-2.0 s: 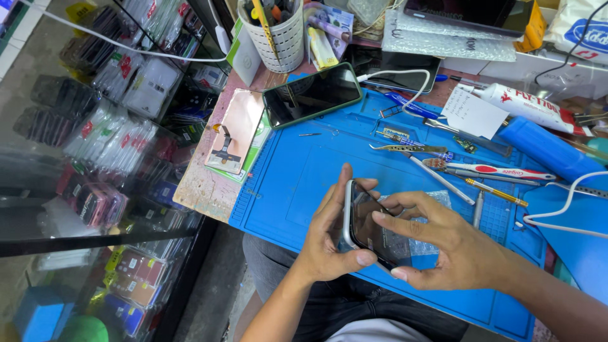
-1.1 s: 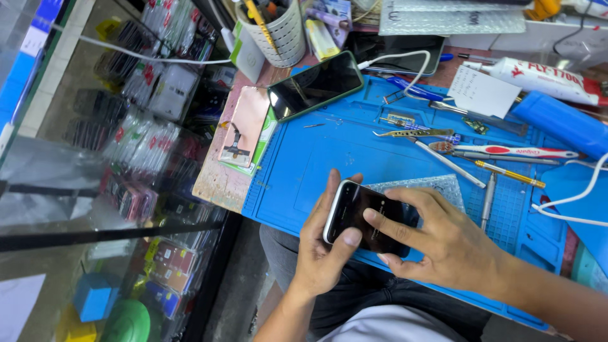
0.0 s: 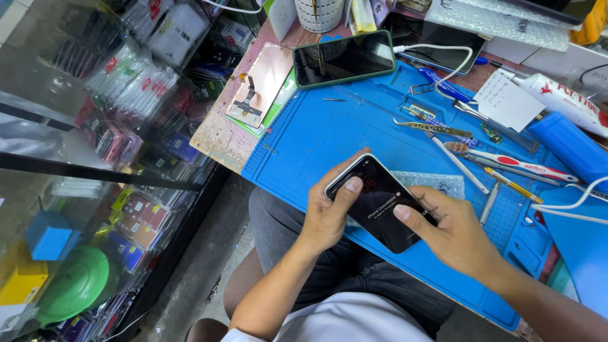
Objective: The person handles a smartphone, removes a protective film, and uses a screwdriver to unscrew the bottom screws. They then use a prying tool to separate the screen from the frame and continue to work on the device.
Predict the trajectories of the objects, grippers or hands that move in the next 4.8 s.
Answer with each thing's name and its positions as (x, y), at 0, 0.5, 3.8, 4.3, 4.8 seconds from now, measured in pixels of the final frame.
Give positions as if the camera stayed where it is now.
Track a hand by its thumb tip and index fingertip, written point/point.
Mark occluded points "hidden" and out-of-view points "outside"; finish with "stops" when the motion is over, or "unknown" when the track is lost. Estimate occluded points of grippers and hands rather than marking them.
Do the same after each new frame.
left hand: (357, 181)/(365, 156) (362, 174)/(370, 156) (382, 216)/(382, 193) (372, 212)/(367, 190) (378, 219)/(373, 198)

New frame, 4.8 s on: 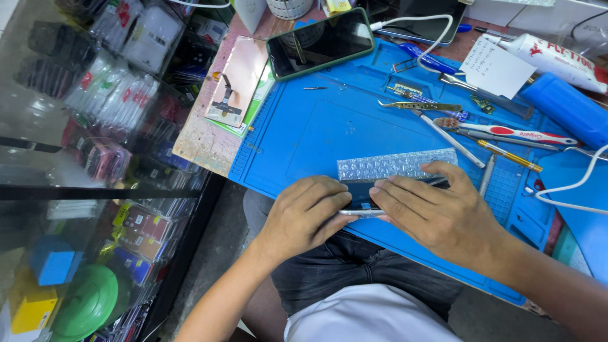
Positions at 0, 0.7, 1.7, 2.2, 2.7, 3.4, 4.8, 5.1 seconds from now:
white iPhone with black screen: (366, 199) (377, 199) (417, 209) (400, 192) (380, 191) (392, 190) (401, 183) (403, 181)
left hand: (356, 218)/(348, 197) (360, 216)/(360, 193) (387, 221)/(399, 211) (363, 200)/(364, 180) (362, 206)/(369, 184) (365, 204)/(380, 194) (397, 191)/(396, 175) (389, 178)/(386, 165)
right hand: (384, 215)/(377, 193) (395, 217)/(390, 190) (415, 196)/(406, 183) (405, 211)/(403, 186) (393, 208)/(391, 189) (407, 208)/(400, 187) (411, 195)/(407, 181) (412, 195)/(416, 145)

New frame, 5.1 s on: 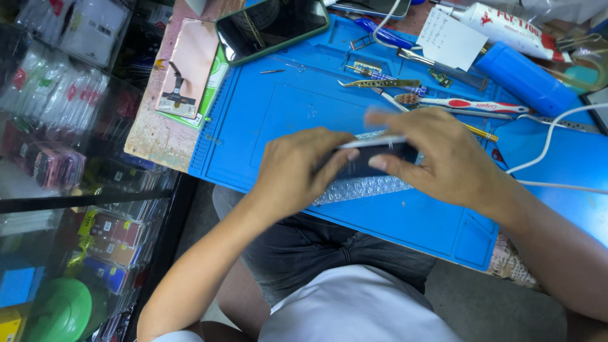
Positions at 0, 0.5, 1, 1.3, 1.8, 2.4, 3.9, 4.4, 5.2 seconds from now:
white iPhone with black screen: (366, 157) (352, 177) (364, 172) (361, 173) (363, 173) (387, 194) (349, 158) (390, 151) (392, 191)
left hand: (352, 154)/(348, 142) (342, 154)/(341, 152) (352, 191)/(356, 168) (351, 192)/(354, 169) (353, 192)/(355, 168) (363, 190)/(375, 171) (356, 172)/(330, 150) (366, 171)/(380, 141) (397, 200)/(392, 182)
right hand: (376, 170)/(375, 118) (386, 193)/(375, 168) (382, 194)/(374, 170) (380, 194)/(373, 173) (378, 195)/(373, 172) (408, 229)/(405, 189) (359, 220)/(357, 132) (403, 156)/(401, 109) (407, 206)/(400, 177)

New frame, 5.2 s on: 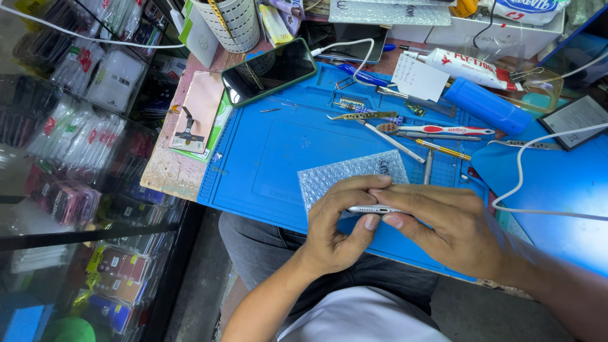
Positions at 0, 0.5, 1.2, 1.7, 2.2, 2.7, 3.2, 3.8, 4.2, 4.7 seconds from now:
white iPhone with black screen: (374, 208) (383, 163) (379, 180) (377, 200) (373, 202) (380, 187) (383, 169) (378, 162) (388, 153) (384, 174)
left hand: (378, 215)/(373, 200) (383, 173)/(364, 141) (378, 181)/(364, 161) (389, 230)/(353, 180) (381, 210)/(339, 164) (395, 186)/(391, 163) (381, 174)/(391, 154) (380, 163)/(390, 151) (374, 160)/(381, 148) (386, 182)/(386, 166)
right hand: (389, 221)/(380, 195) (410, 161)/(397, 143) (396, 203)/(388, 162) (378, 242)/(363, 206) (381, 229)/(369, 193) (420, 203)/(399, 167) (423, 194)/(411, 166) (429, 177)/(404, 149) (398, 173)/(386, 143) (401, 183)/(383, 165)

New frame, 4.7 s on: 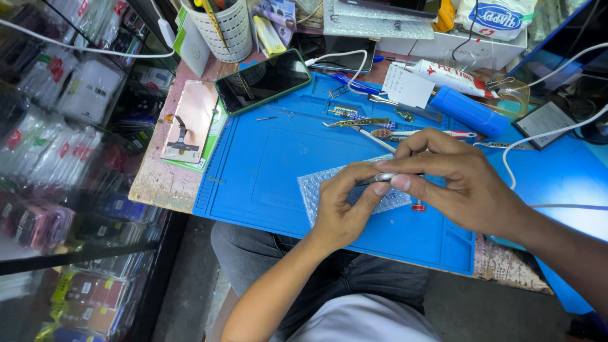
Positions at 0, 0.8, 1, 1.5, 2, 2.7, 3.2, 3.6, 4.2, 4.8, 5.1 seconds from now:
white iPhone with black screen: (383, 178) (378, 200) (377, 200) (377, 201) (381, 201) (373, 201) (329, 204) (327, 213) (335, 204) (353, 202) (359, 200)
left hand: (384, 186)/(383, 170) (373, 218)/(372, 200) (375, 223)/(374, 203) (381, 233)/(371, 212) (389, 238)/(388, 215) (361, 223)/(360, 209) (310, 220)/(308, 200) (321, 223)/(318, 204) (317, 216)/(316, 200) (333, 218)/(332, 203) (346, 216)/(341, 199)
right hand: (400, 186)/(382, 169) (396, 222)/(386, 199) (394, 225)/(387, 202) (394, 234)/(389, 197) (398, 238)/(392, 211) (388, 233)/(378, 203) (365, 209)/(348, 194) (339, 225)/(329, 204) (353, 220)/(341, 197) (376, 220)/(363, 195) (381, 217)/(370, 197)

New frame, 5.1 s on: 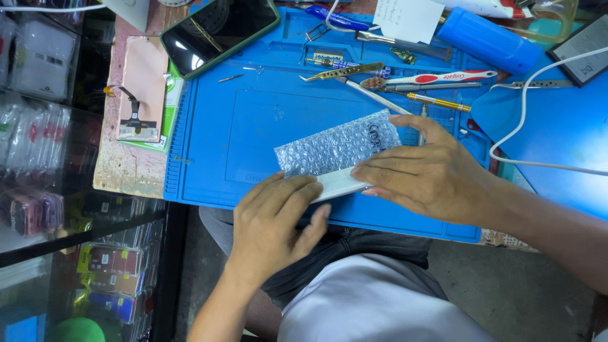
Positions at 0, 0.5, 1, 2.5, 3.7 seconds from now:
white iPhone with black screen: (342, 182) (332, 160) (329, 174) (341, 135) (439, 67)
left hand: (327, 204)/(319, 185) (329, 179)/(315, 146) (314, 188)/(310, 171) (248, 124)/(277, 97) outside
right hand: (370, 197)/(356, 177) (349, 181)/(346, 152) (347, 189)/(332, 164) (407, 118)/(383, 108) (499, 65)/(411, 57)

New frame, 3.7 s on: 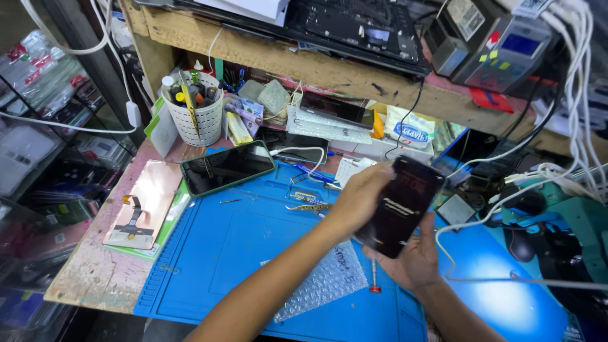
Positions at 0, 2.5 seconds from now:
left hand: (389, 169)/(400, 160) (487, 232)/(493, 173)
right hand: (433, 210)/(381, 199) (473, 223)/(435, 181)

